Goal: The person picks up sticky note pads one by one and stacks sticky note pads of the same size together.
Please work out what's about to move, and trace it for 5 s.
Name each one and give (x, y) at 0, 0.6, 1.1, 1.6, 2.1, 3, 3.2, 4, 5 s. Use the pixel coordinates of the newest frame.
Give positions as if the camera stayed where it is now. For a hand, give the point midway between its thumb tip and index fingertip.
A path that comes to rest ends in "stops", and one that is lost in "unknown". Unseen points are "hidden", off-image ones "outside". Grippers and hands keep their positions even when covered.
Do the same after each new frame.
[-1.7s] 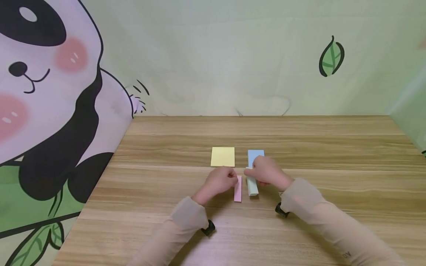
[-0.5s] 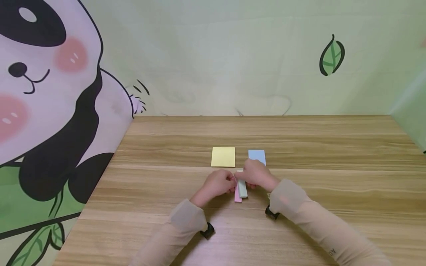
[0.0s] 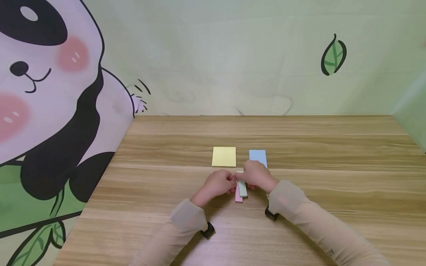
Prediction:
left hand: (231, 181) (230, 183) (231, 184) (232, 185) (231, 181) (232, 179) (232, 180) (232, 183) (231, 190)
right hand: (236, 176) (244, 179) (243, 184) (242, 187) (242, 182) (240, 177) (240, 177) (239, 183) (242, 192)

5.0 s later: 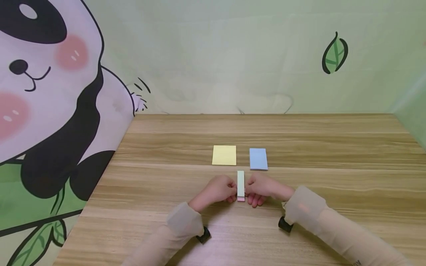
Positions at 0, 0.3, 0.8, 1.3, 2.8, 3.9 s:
right hand: (242, 190) (245, 178) (236, 163) (235, 165) (238, 169) (246, 175)

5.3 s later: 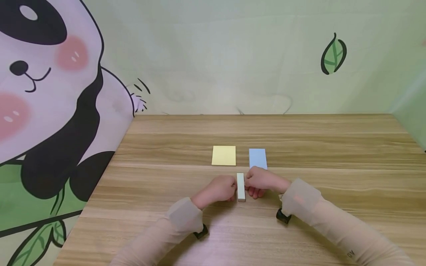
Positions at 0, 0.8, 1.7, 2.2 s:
left hand: (231, 186) (232, 184) (232, 177) (234, 174)
right hand: (242, 184) (243, 184) (250, 173) (260, 169)

